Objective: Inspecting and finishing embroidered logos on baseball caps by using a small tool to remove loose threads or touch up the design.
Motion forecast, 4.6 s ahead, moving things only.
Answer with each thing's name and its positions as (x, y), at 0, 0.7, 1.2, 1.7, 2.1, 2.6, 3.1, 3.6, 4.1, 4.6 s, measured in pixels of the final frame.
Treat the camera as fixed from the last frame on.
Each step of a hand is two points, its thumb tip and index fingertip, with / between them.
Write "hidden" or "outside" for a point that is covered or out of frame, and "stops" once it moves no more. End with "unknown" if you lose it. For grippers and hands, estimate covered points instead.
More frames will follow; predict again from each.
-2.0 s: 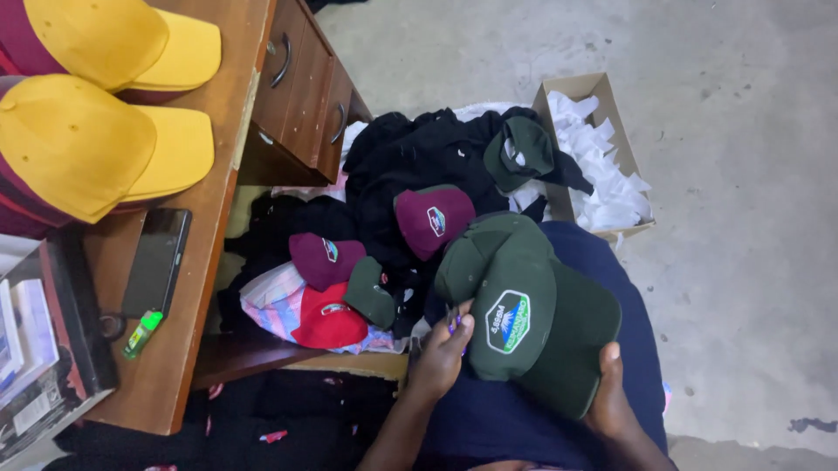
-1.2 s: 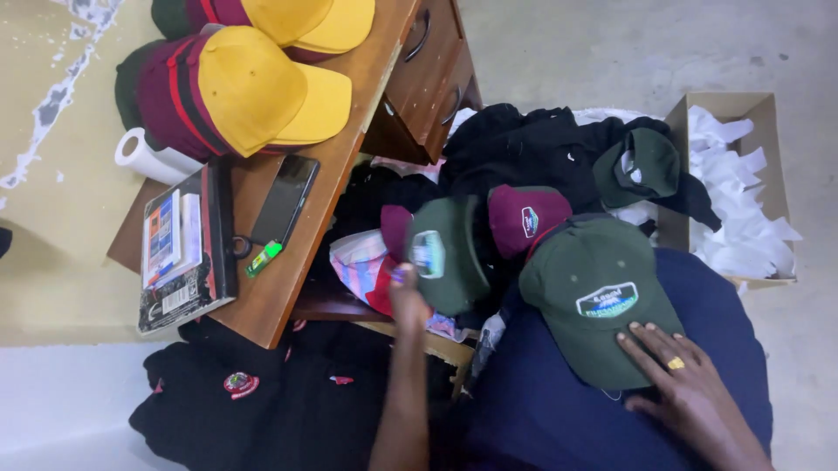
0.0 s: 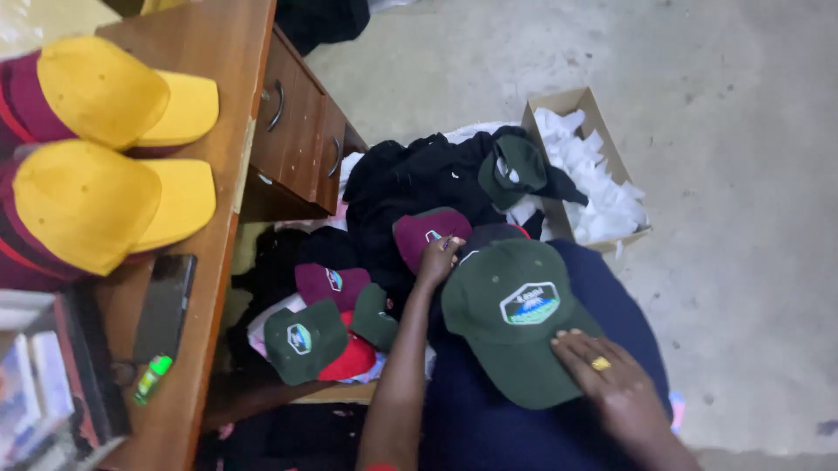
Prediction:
dark green cap with embroidered logo: (526, 317) (571, 330) (542, 353) (543, 347) (532, 346) (537, 330) (513, 330) stops
dark gray cap with red edge: (495, 238) (524, 248) (513, 248) stops
small purple thread snips: (444, 245) (473, 279) (470, 307) (466, 345) (465, 348) (465, 351) stops
left hand: (457, 238)/(460, 240) (482, 279)/(491, 275) (469, 304)/(479, 286) (483, 334)/(490, 305) (468, 339)/(468, 311) (487, 363)/(462, 324) (479, 372)/(486, 322) (483, 371)/(480, 339) (482, 369)/(489, 342) (482, 361)/(485, 331)
right hand: (571, 380)/(555, 340) (642, 406)/(618, 369) (582, 438)/(560, 395) (624, 398)/(669, 322) (618, 380)/(631, 324) (621, 399)/(558, 353) (551, 413)/(538, 346) (557, 404)/(543, 340) (564, 399)/(543, 337) (564, 405)/(538, 347)

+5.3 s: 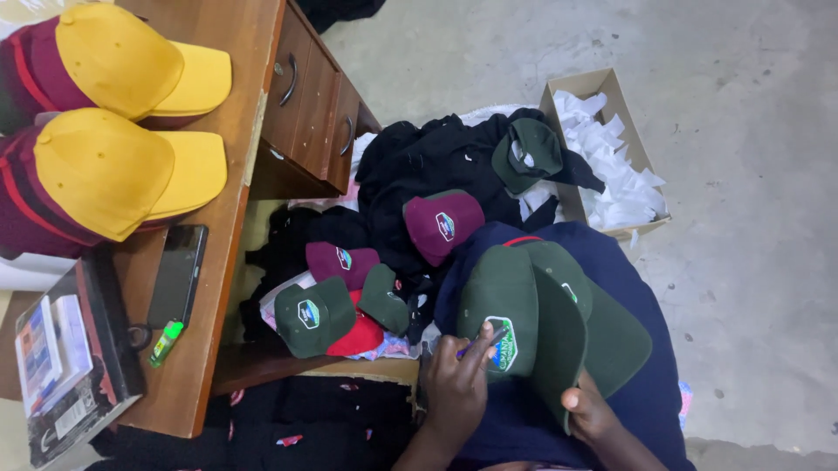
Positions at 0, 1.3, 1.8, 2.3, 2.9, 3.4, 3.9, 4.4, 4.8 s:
small purple thread snips: (469, 349) (441, 359) (448, 358) (447, 354) (448, 356) (463, 366) (467, 357) stops
left hand: (488, 354)/(492, 326) (462, 370)/(465, 351) (463, 366)/(471, 352) (467, 361)/(471, 346) (469, 363)/(473, 345) (484, 373)/(483, 347) (483, 369)/(490, 342) (481, 367)/(493, 339) (485, 362)/(492, 337)
right hand: (568, 399)/(543, 344) (598, 368)/(566, 348) (601, 364)/(568, 340) (599, 365)/(567, 344) (595, 367)/(562, 346) (578, 372)/(555, 340) (579, 362)/(554, 335) (582, 359)/(555, 329) (586, 351)/(556, 331)

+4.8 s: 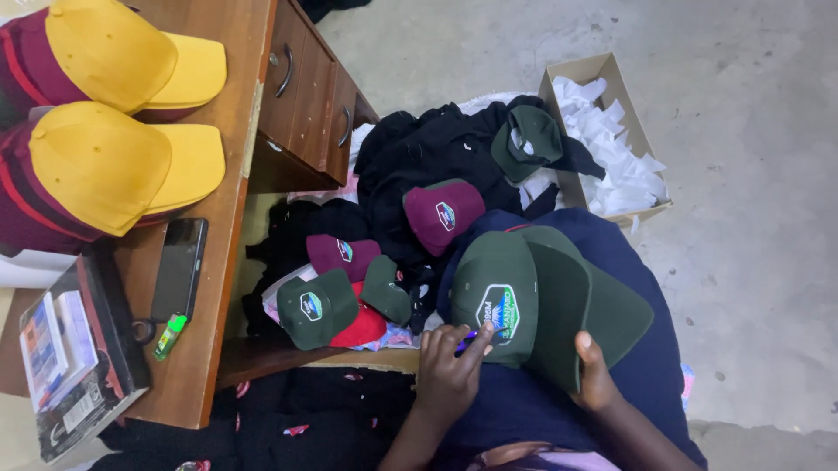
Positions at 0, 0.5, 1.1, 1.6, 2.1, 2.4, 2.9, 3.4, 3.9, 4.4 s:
small purple thread snips: (466, 341) (467, 334) (471, 335) (467, 336) (468, 339) (476, 338) (461, 345) (424, 332) (446, 361) (455, 362)
left hand: (483, 350)/(490, 324) (478, 348)/(489, 319) (475, 350)/(492, 324) (475, 348)/(489, 321) (481, 350)/(491, 326) (479, 353)/(493, 327) (492, 362)/(479, 325) (432, 319)/(435, 292) (468, 346)/(442, 304) (462, 369)/(473, 348)
right hand: (585, 339)/(555, 319) (575, 329)/(544, 314) (582, 330)/(543, 314) (577, 331)/(545, 318) (579, 336)/(546, 321) (576, 336)/(546, 321) (584, 343)/(551, 323) (609, 348)/(579, 326) (590, 352)/(561, 333) (575, 343)/(542, 332)

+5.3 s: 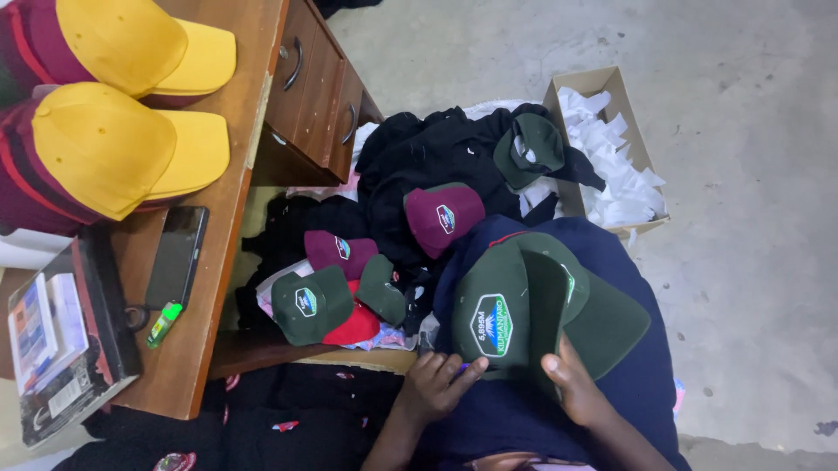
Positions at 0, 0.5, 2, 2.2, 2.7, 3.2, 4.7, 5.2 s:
dark green cap with embroidered logo: (511, 313) (511, 320) (517, 325) (516, 326) (514, 328) (343, 299) (319, 263) (319, 263)
dark green cap with embroidered logo: (593, 302) (593, 302) (593, 302) (593, 302) (593, 302) (593, 302) (579, 309) (568, 293)
small purple thread snips: (463, 366) (461, 363) (471, 357) (473, 359) (432, 350) (317, 309) (415, 279) (491, 280)
left hand: (470, 370)/(481, 355) (473, 368)/(481, 348) (473, 366)/(491, 344) (477, 365)/(493, 345) (450, 351)/(440, 320) (328, 304)/(330, 303) (419, 282)/(426, 259) (502, 277)/(502, 260)
right hand: (546, 360)/(536, 309) (556, 341)/(533, 307) (587, 322)/(535, 294) (586, 319)/(536, 296) (591, 347)/(550, 331) (535, 370)/(517, 339) (639, 355)/(685, 335) (619, 344)/(649, 310)

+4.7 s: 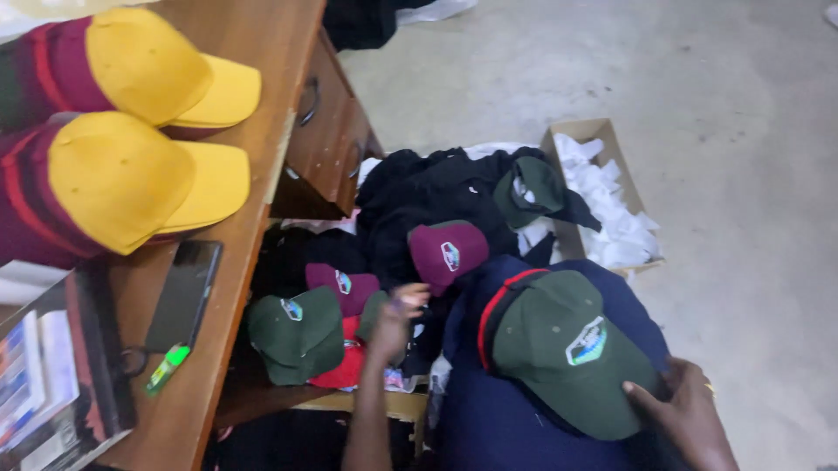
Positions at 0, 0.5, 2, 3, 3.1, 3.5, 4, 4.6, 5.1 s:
dark green cap with embroidered logo: (576, 347) (565, 338) (542, 354) (531, 348) stops
small purple thread snips: (403, 305) (485, 312) (492, 384) (483, 379) (488, 380) (485, 382) (481, 376) (488, 399) (489, 396)
left hand: (408, 308)/(415, 283) (497, 309)/(496, 290) (513, 393)/(510, 362) (504, 391)/(512, 363) (501, 389)/(511, 362) (503, 386)/(507, 359) (501, 376)/(503, 350) (512, 406)/(511, 376) (506, 403)/(513, 373)
right hand: (631, 389)/(674, 368) (616, 383)/(643, 346) (583, 414)/(553, 358) (581, 411)/(558, 355) (582, 414)/(556, 354) (586, 428)/(552, 360) (588, 412)/(551, 349) (582, 379)/(548, 345) (593, 368)/(558, 345)

